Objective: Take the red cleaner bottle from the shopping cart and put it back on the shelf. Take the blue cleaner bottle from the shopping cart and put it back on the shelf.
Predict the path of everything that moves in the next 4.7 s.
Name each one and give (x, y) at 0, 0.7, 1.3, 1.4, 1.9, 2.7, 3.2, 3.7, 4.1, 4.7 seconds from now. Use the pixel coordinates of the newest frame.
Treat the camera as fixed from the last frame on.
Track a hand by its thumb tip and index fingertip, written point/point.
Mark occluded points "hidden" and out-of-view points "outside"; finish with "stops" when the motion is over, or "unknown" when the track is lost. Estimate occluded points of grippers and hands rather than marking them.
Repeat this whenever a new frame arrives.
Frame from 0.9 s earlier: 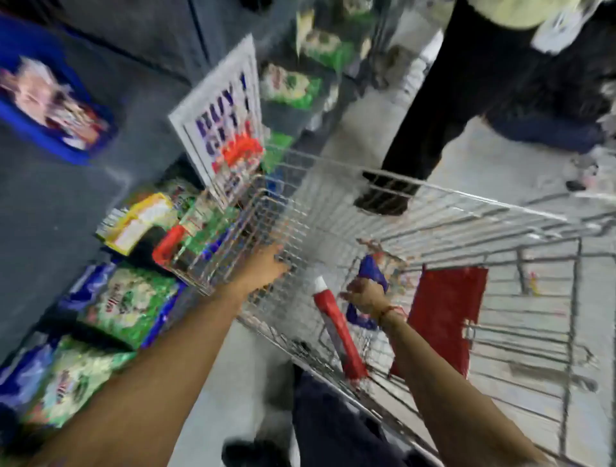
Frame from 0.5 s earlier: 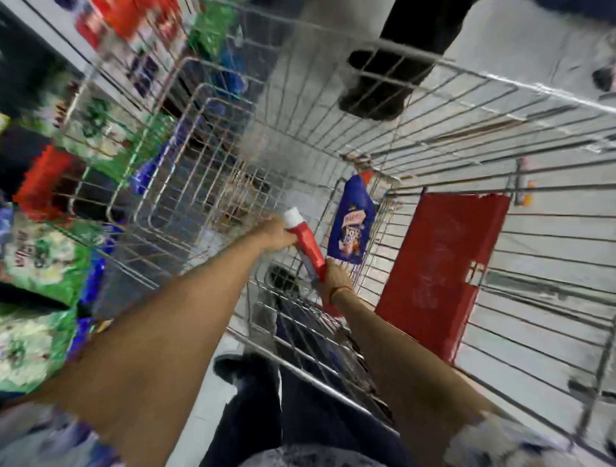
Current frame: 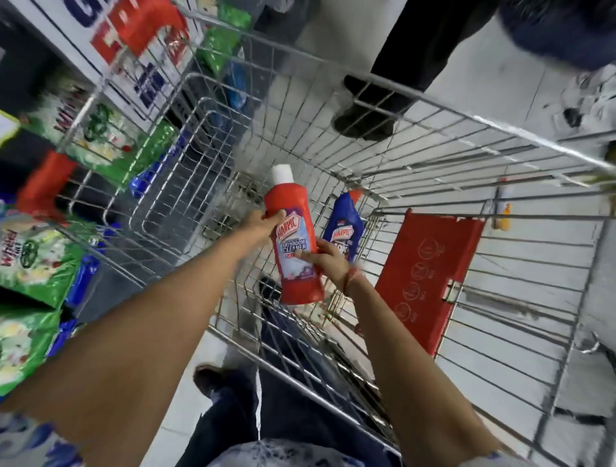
red Harpic cleaner bottle: (293, 239) outside hidden hidden hidden hidden hidden hidden hidden hidden
blue Harpic cleaner bottle: (343, 229) (343, 229) (343, 229) (343, 229) (343, 229) (343, 229) (342, 237) (342, 232) (343, 230) (273, 166)
left hand: (286, 214)/(283, 220) outside unknown
right hand: (297, 260)/(295, 249) (6, 376)/outside unknown

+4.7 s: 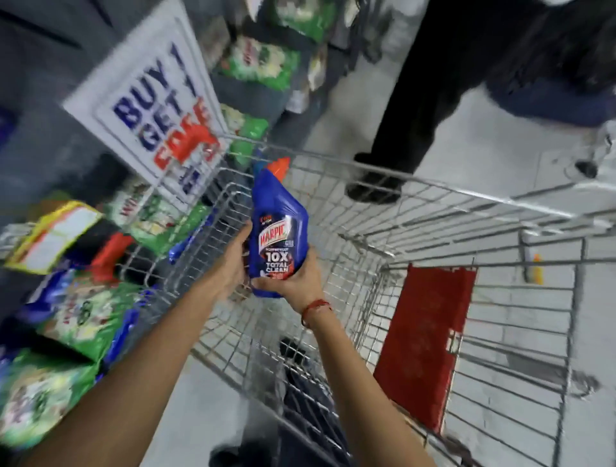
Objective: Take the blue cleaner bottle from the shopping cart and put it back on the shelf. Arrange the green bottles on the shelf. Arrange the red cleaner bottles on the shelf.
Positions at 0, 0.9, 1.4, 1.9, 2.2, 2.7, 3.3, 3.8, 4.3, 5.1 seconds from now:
blue Harpic cleaner bottle: (277, 233) outside outside outside outside outside outside stops
left hand: (254, 222)/(273, 234) outside outside outside outside outside outside outside outside unknown
right hand: (259, 289)/(289, 249) outside outside outside outside outside outside outside outside outside

